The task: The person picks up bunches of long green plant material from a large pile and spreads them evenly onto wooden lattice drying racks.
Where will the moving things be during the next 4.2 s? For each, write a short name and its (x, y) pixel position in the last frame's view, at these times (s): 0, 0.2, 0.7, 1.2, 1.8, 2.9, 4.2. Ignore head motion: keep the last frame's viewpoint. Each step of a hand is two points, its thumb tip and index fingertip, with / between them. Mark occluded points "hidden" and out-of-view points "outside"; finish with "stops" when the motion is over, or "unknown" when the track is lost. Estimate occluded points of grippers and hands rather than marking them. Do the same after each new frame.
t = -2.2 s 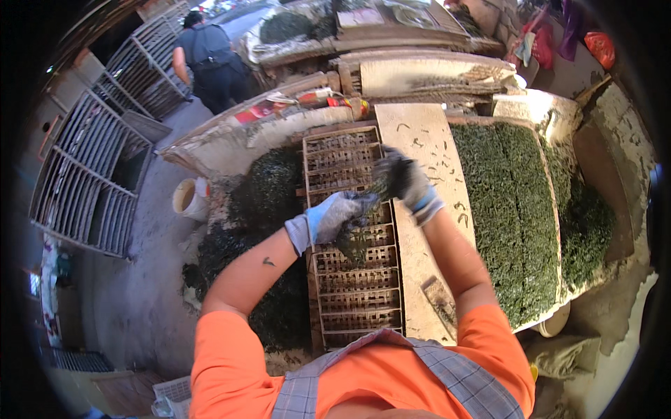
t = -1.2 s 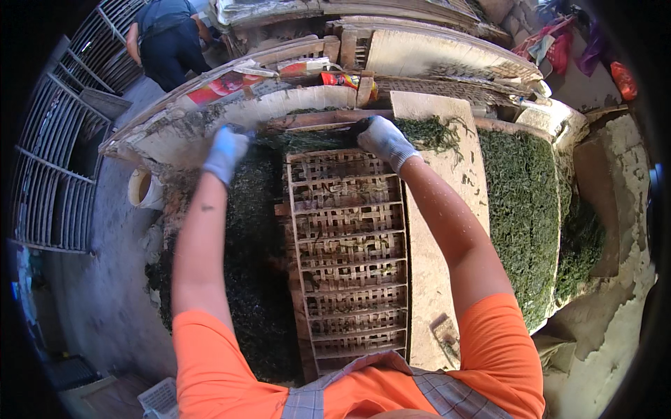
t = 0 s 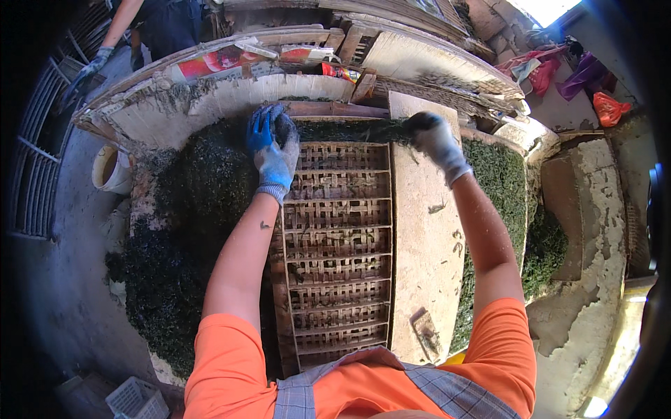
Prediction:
bunch of green plant strands: (354, 131) (347, 129) (319, 130) (334, 128) (328, 131) (340, 129) (340, 129)
bunch of green plant strands: hidden hidden hidden hidden hidden (372, 42) (351, 130)
left hand: (287, 118)/(284, 110) (284, 123)/(284, 114) (284, 122)/(283, 112) (323, 138)/(317, 130) (212, 199)/(192, 187) (340, 44)/(354, 12) (256, 136)/(255, 126)
right hand: (408, 138)/(401, 133) (415, 121)/(407, 109) (345, 137)/(337, 133) (351, 124)/(347, 116) (347, 141)/(348, 129) (385, 53)/(379, 35) (295, 156)/(288, 142)

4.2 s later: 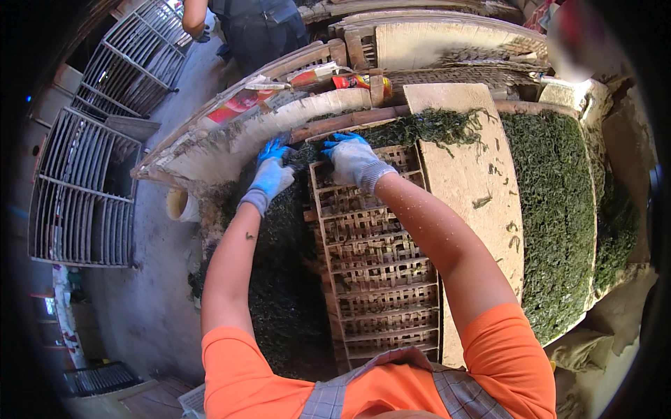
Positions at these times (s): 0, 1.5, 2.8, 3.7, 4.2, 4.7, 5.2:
bunch of green plant strands: (367, 139) (372, 137) (365, 136) (369, 136) (348, 141) (367, 136) (367, 136)
bunch of green plant strands: (388, 134) (428, 127) (377, 133) (371, 135) (349, 141) (365, 139) (365, 139)
left hand: (298, 159)/(297, 149) (365, 131)/(361, 114) (315, 147)/(302, 134) (344, 159)/(336, 148) (311, 168)/(297, 147) (320, 161)/(315, 146) (339, 157)/(334, 138)
right hand: (336, 171)/(330, 159) (382, 144)/(384, 128) (403, 145)/(401, 129) (364, 112)/(364, 109) (346, 129)/(345, 122) (377, 153)/(346, 123) (362, 133)/(345, 102)

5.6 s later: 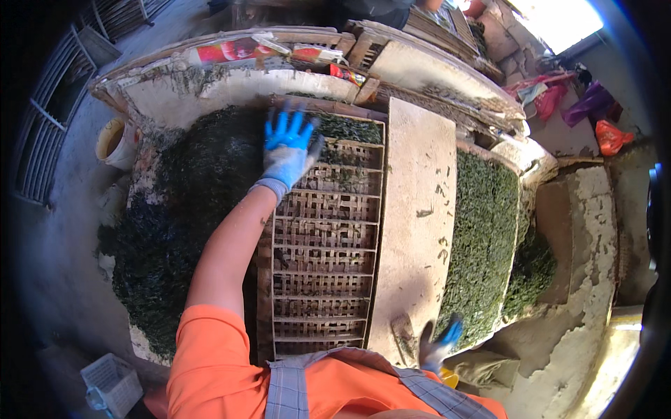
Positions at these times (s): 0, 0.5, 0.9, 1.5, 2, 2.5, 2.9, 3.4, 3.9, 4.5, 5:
small wooden block: (405, 339) (403, 329) (406, 236) (325, 124) (337, 123) stops
left hand: (314, 136)/(310, 122) (321, 136)/(331, 119) (285, 130)/(284, 115) (317, 138)/(299, 140) (319, 149)/(323, 142) (187, 221)/(172, 206) (300, 167)/(283, 165) (251, 154)/(250, 138) (171, 226)/(156, 218) (262, 145)/(265, 141) (152, 315)/(158, 307)
right hand: (433, 320)/(454, 310) (401, 335)/(416, 331) (409, 250)/(416, 241) (358, 128)/(357, 122) (335, 149)/(339, 153) (298, 261)/(297, 235) (336, 291)/(335, 265) (332, 284)/(330, 260) (332, 285)/(330, 258) (343, 286)/(343, 259) (326, 277)/(330, 259)

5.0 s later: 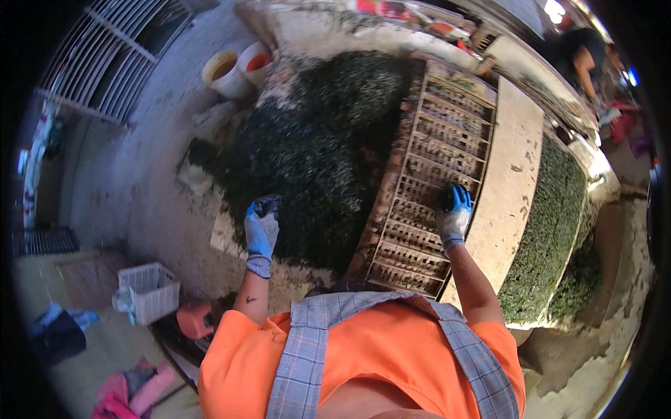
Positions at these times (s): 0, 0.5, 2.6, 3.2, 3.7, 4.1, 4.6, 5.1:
bunch of green plant strands: (270, 204) (268, 194) (290, 186) (187, 113) (139, 109) (181, 102) (231, 163) (256, 151)
left hand: (257, 200)/(267, 193) (267, 243)/(271, 233) (299, 162)/(318, 158) (116, 40)/(138, 32) (101, 22)/outside (109, 58)/(137, 32) (212, 106)/(235, 104) (203, 66)/(223, 47)
right hand: (436, 199)/(443, 182) (301, 167)/(300, 149) (271, 135)/(269, 100) (260, 176)/(243, 152) (301, 185)/(296, 173) (271, 154)/(274, 145) (258, 123)/(267, 118) (305, 191)/(313, 187)

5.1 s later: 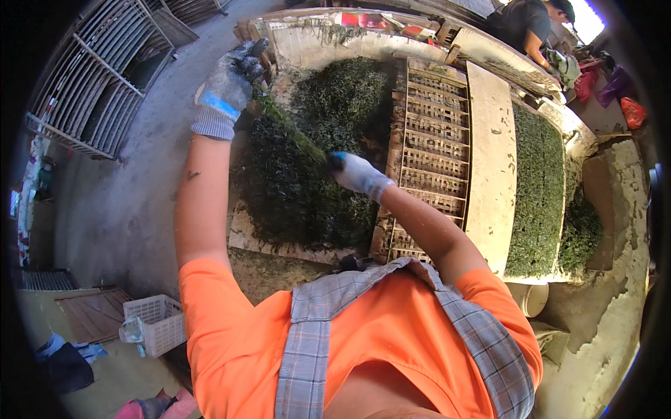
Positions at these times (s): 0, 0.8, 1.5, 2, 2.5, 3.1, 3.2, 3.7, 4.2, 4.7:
bunch of green plant strands: (288, 126) (377, 136) (472, 107) (437, 91) (444, 86) stops
left hand: (246, 53)/(262, 40) (369, 86)/(375, 85) (476, 105)/(475, 107) (409, 81)/(396, 68) (410, 75)/(402, 63) (361, 182)/(351, 168) (348, 160)/(346, 153) (292, 135)/(300, 118) (241, 312)/(245, 303) (364, 232)/(365, 229)
right hand: (327, 167)/(332, 166) (415, 134)/(411, 131) (494, 89)/(484, 84) (464, 95)/(466, 96) (468, 89)/(463, 82) (452, 167)/(452, 147) (451, 163)/(451, 146) (350, 137)/(334, 102) (430, 160)/(420, 151) (400, 146)/(406, 145)

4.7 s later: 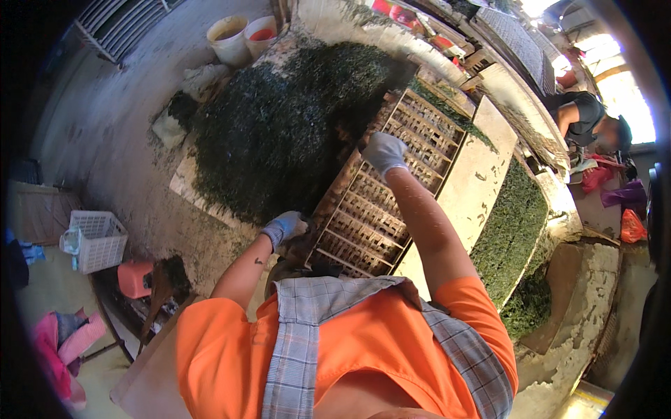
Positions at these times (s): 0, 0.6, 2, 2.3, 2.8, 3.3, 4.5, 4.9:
small clump of green plant strands: hidden hidden hidden hidden (325, 79) (335, 39) (410, 98) (401, 86)
left hand: (302, 220)/(304, 218) (356, 139)/(367, 127) (309, 195)/(305, 189) (356, 95)/(343, 80) (325, 70)/(329, 69) (336, 40)/(346, 36) (402, 103)/(414, 89) (388, 94)/(400, 74)
right hand: (368, 148)/(376, 150) (371, 139)/(371, 140) (426, 172)/(435, 153) (424, 181)/(432, 160) (422, 183)/(431, 162) (422, 178)/(431, 158) (419, 120)/(426, 100) (404, 110)/(407, 92)

